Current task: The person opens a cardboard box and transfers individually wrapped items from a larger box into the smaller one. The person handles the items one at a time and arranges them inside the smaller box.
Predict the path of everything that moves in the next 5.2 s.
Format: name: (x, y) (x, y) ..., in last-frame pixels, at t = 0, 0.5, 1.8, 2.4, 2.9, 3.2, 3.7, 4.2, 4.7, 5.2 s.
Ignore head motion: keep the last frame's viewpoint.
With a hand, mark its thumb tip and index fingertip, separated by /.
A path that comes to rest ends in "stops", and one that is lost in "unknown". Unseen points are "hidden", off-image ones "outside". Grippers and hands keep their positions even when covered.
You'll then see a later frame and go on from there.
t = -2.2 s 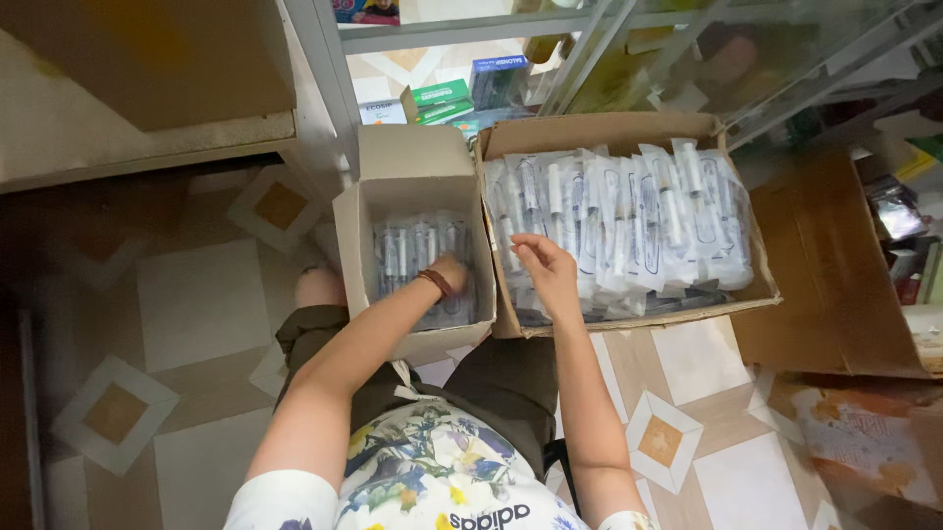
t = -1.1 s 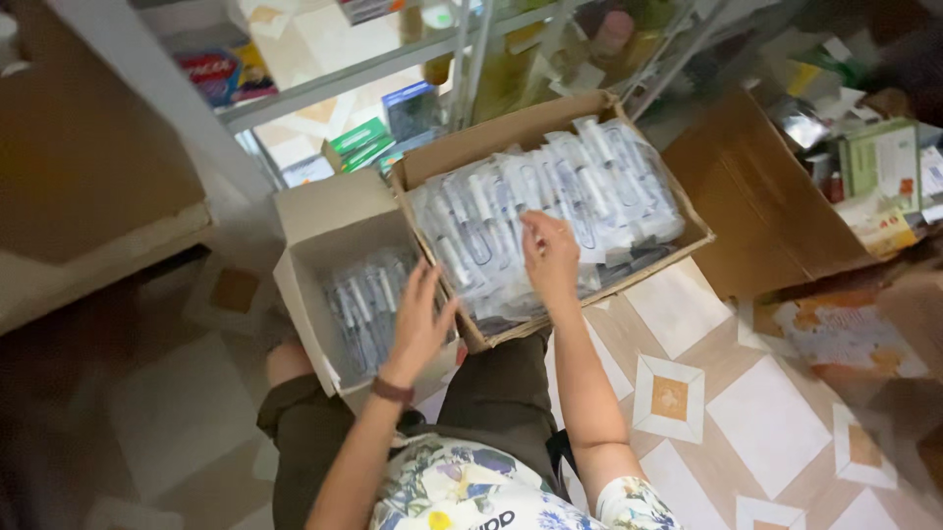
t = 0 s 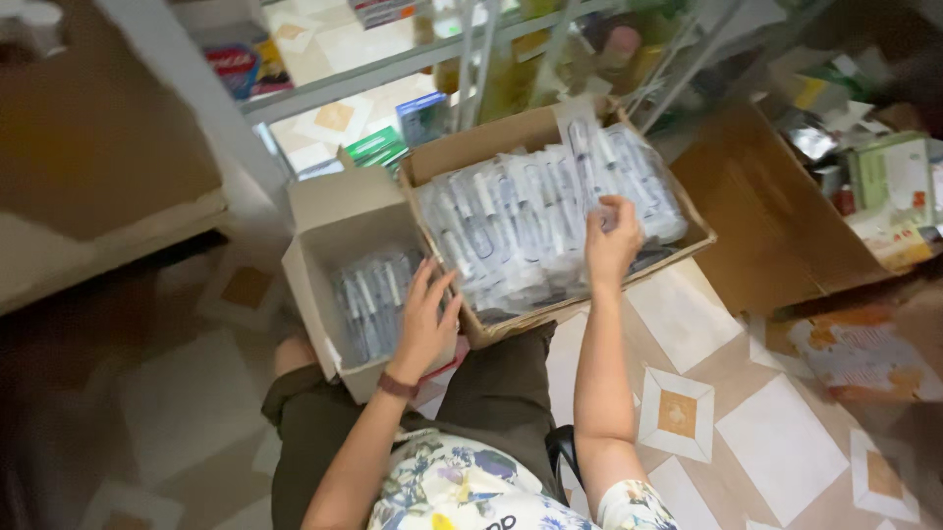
syringe in clear wrapper: (586, 162) (373, 245) (417, 295) (423, 282) (423, 282) (423, 282) hidden hidden hidden hidden
syringe in clear wrapper: hidden hidden hidden hidden (572, 197) (571, 200) (503, 211) (441, 271) (398, 288) (401, 304)
left hand: (458, 298)/(453, 272) (393, 259)/(394, 245) (423, 314)/(416, 282) (439, 293)/(431, 276) (483, 306)/(474, 270) (480, 308)/(474, 275) (469, 294)/(467, 262) (428, 291)/(431, 276) (407, 292)/(382, 274) (415, 338)/(414, 335)
right hand: (593, 213)/(604, 202) (434, 284)/(435, 263) (491, 257)/(489, 240) (496, 257)/(495, 244) (571, 228)/(590, 206) (573, 233)/(588, 214) (557, 241)/(552, 234) (459, 272)/(451, 252) (473, 261)/(472, 239) (474, 265)/(470, 245)

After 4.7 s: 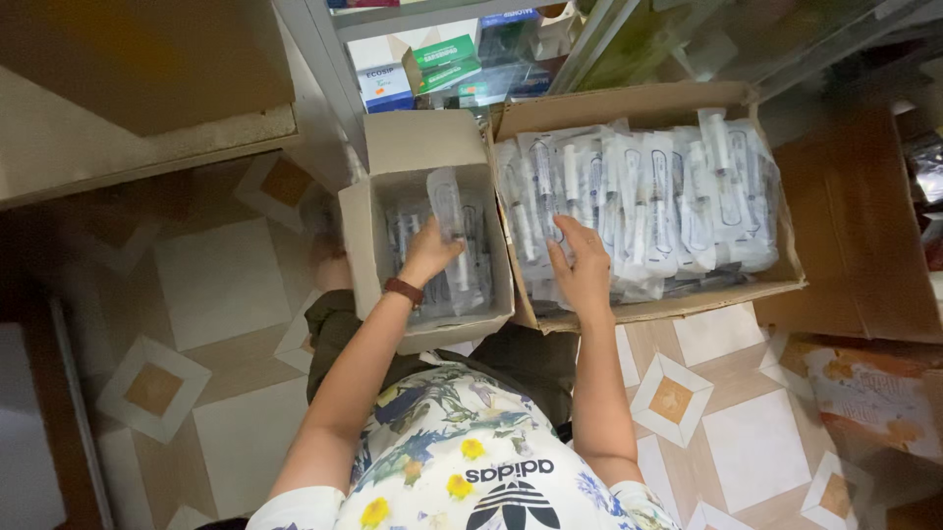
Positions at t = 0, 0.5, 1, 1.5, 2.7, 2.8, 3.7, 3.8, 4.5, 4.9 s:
syringe in clear wrapper: hidden hidden hidden (664, 196) (492, 201) (471, 193) (435, 249) (434, 247) (443, 250) (443, 250)
left hand: (462, 244)/(440, 216) (453, 285)/(452, 282) (452, 284)/(452, 273) (498, 261)/(500, 229) (500, 225)/(493, 192) (483, 218)/(474, 185) (441, 288)/(443, 275) (442, 289)/(440, 286) (521, 269)/(521, 233) (535, 292)/(539, 257)
right hand: (551, 242)/(558, 217) (551, 246)/(553, 223) (551, 244)/(554, 222) (634, 234)/(651, 217) (519, 254)/(516, 230) (520, 255)/(520, 229) (527, 251)/(524, 233) (528, 251)/(526, 234) (611, 235)/(627, 216) (607, 245)/(644, 216)

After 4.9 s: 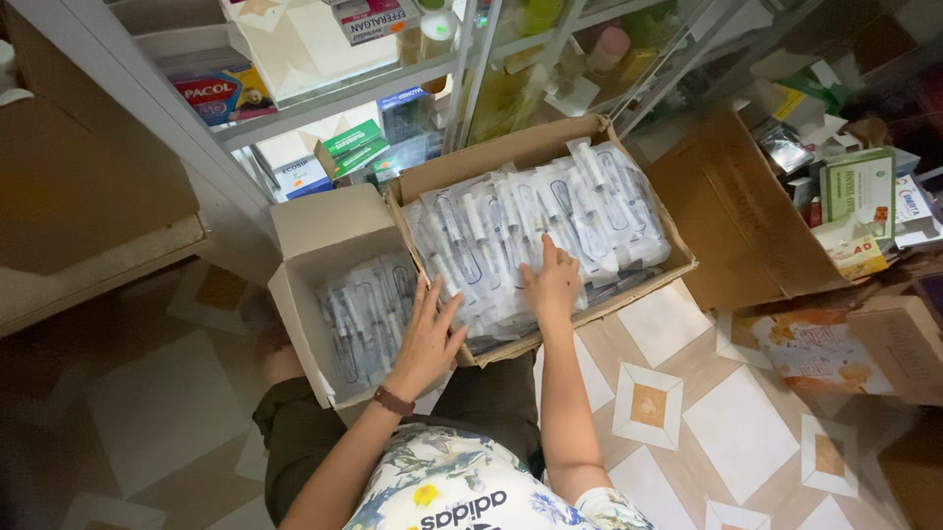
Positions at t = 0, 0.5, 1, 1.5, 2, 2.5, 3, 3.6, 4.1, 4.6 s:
syringe in clear wrapper: (519, 231) (505, 218) (391, 267) (355, 305) (356, 319) (356, 318) (356, 318) hidden hidden hidden
syringe in clear wrapper: hidden hidden hidden hidden hidden hidden (522, 218) (520, 219) (503, 215) (396, 299)
left hand: (466, 329)/(460, 295) (455, 316)/(449, 286) (406, 277)/(389, 259) (357, 308)/(354, 284) (376, 340)/(375, 340) (399, 309)/(390, 286) (467, 329)/(450, 282) (465, 326)/(455, 292) (460, 321)/(449, 286) (409, 318)/(422, 306)
right hand: (524, 270)/(546, 237) (524, 264)/(523, 241) (436, 307)/(430, 288) (464, 283)/(458, 271) (465, 283)/(459, 269) (473, 280)/(472, 263) (527, 262)/(545, 235) (533, 271)/(530, 248) (546, 270)/(536, 250) (458, 301)/(438, 296)

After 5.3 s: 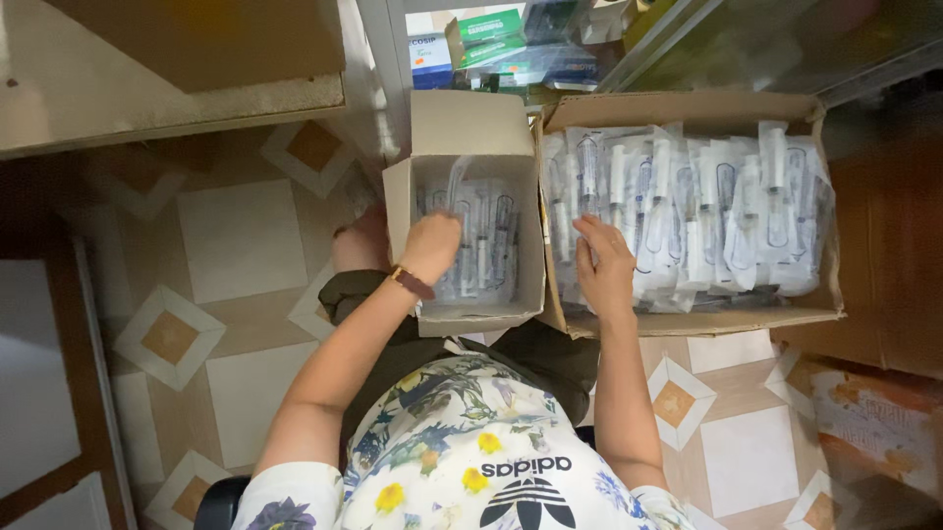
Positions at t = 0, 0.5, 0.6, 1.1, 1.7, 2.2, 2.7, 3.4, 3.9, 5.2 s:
syringe in clear wrapper: (454, 199) (447, 231) (447, 229) (460, 245) (460, 245) (460, 245) hidden hidden hidden hidden
syringe in clear wrapper: hidden hidden hidden hidden (674, 190) (672, 192) (652, 174) (487, 226) (491, 250) hidden
left hand: (449, 233)/(451, 230) (450, 262)/(447, 263) (448, 262)/(445, 263) (461, 226)/(459, 221) (542, 255)/(543, 214) (570, 287)/(575, 246) (574, 269)/(576, 228) (492, 223)/(485, 211) (513, 235)/(497, 232) (583, 277)/(584, 273)
right hand: (583, 239)/(578, 222) (577, 243)/(573, 231) (577, 245)/(572, 232) (596, 240)/(592, 227) (661, 238)/(694, 218) (655, 246)/(669, 226) (668, 254)/(665, 242) (604, 248)/(605, 233) (595, 249)/(595, 235) (604, 246)/(605, 233)

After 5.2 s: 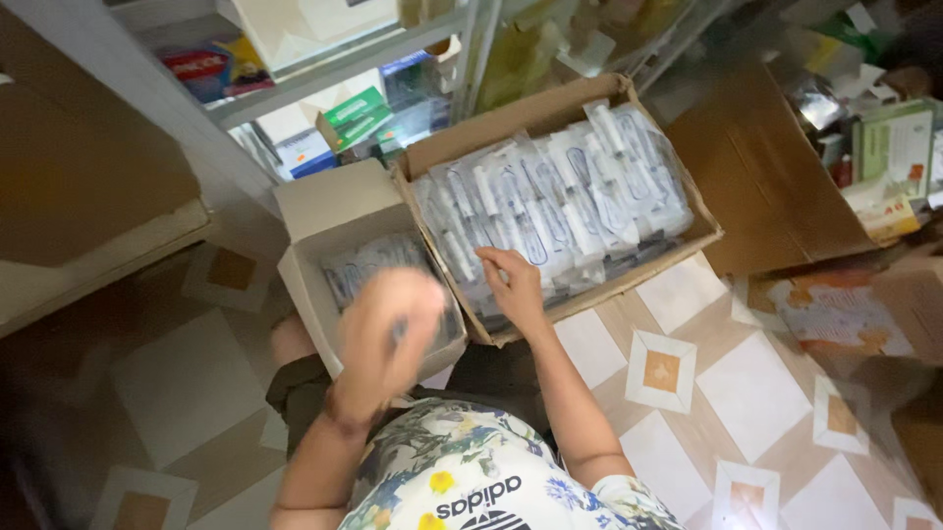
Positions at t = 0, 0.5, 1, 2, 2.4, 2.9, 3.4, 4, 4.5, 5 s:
syringe in clear wrapper: (616, 150) (616, 150) (616, 150) (613, 151) (611, 143) (426, 252) (391, 286) (409, 300) (408, 302) (413, 296)
left hand: (423, 304)/(423, 301) (445, 498)/(457, 501) unknown
right hand: (486, 261)/(482, 250) (485, 262)/(479, 248) (521, 245)/(517, 231) (604, 178)/(626, 165) (621, 180)/(621, 179) (474, 272)/(471, 268) (476, 266)/(473, 256) (473, 269)/(469, 258) stops

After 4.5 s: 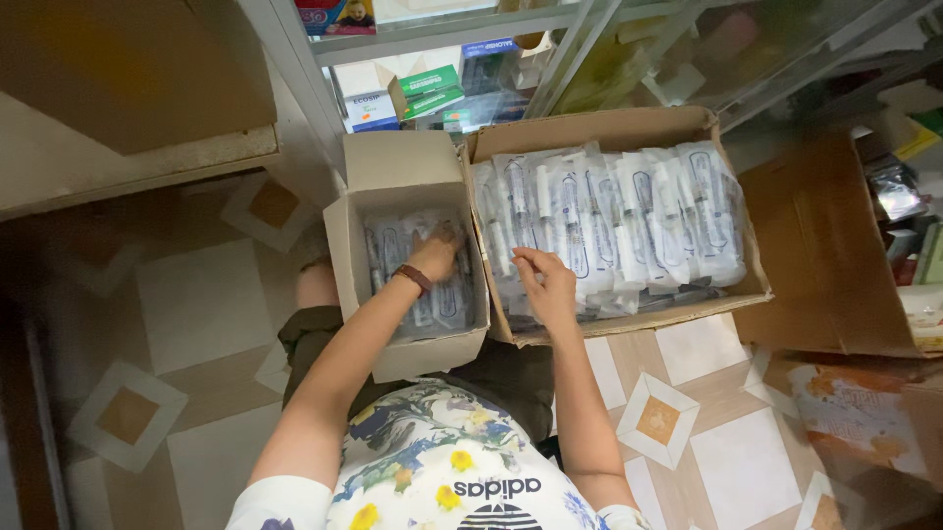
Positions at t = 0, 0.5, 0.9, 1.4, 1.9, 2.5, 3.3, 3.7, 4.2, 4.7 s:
syringe in clear wrapper: hidden hidden (681, 208) (681, 208) (688, 204) (483, 232) (427, 272) stops
left hand: (449, 263)/(463, 233) (452, 250)/(459, 235) (460, 220)/(460, 200) (541, 294)/(543, 256) (532, 297)/(538, 269) (499, 240)/(495, 222) (427, 265)/(408, 227) (428, 295)/(429, 267) (415, 296)/(434, 280) (420, 282)/(422, 269)
right hand: (518, 260)/(518, 249) (518, 261)/(518, 249) (528, 257)/(526, 244) (652, 237)/(677, 213) (672, 246)/(690, 218) (519, 274)/(518, 251) (518, 273)/(516, 253) (513, 275)/(510, 259) stops

